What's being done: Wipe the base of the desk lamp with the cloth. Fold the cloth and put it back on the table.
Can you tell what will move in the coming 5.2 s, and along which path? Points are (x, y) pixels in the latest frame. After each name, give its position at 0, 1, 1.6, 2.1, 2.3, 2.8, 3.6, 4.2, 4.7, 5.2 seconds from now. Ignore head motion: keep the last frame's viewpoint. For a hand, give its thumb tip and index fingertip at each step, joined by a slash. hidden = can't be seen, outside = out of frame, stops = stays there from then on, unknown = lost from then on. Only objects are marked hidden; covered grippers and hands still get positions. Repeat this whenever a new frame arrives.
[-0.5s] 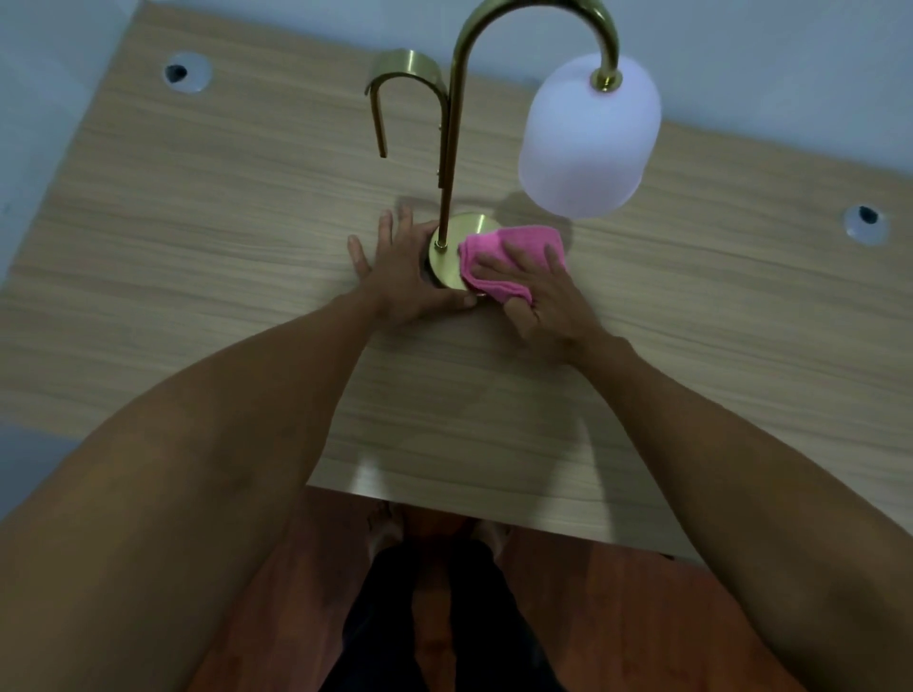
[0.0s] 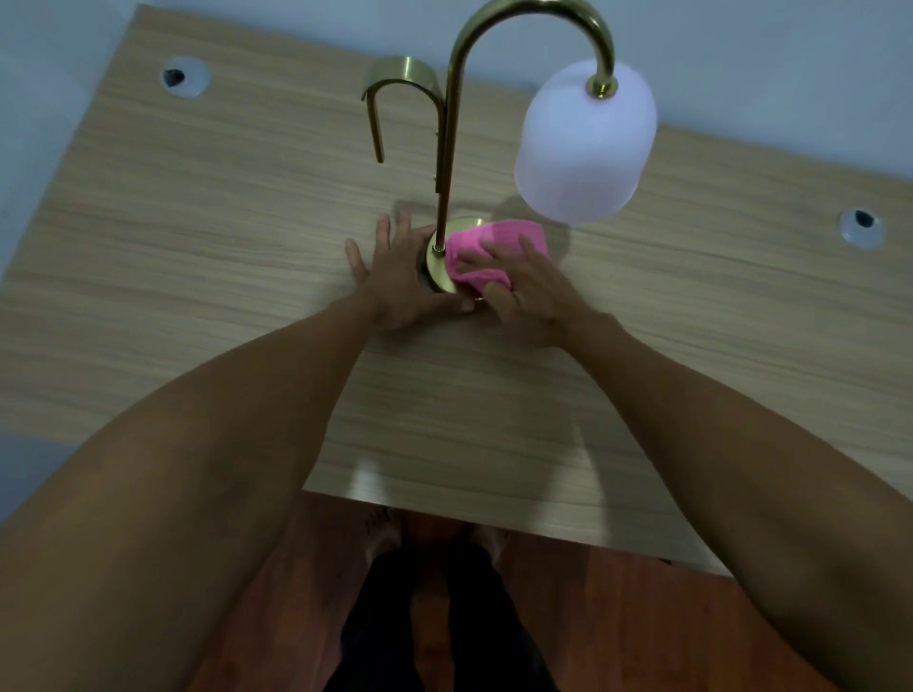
pink cloth: (495, 254) (497, 300) (494, 294) (496, 295) (540, 272) (478, 315) (402, 383) (444, 370) (654, 424) (729, 468)
left hand: (474, 305)/(436, 224) (456, 302)/(439, 223) (441, 287)/(438, 221) (435, 267)/(435, 224) (434, 266)/(434, 226) (436, 268)/(434, 227) (397, 317)/(398, 337) (397, 290)/(408, 305) (621, 364)/(611, 370) (695, 423)/(677, 431)
right hand: (484, 278)/(459, 269) (455, 305)/(459, 270) (468, 305)/(459, 271) (496, 312)/(494, 297) (561, 276)/(554, 260) (461, 334)/(449, 292) (420, 349)/(401, 339) (505, 359)/(486, 344) (720, 409)/(693, 395) (791, 457)/(768, 465)

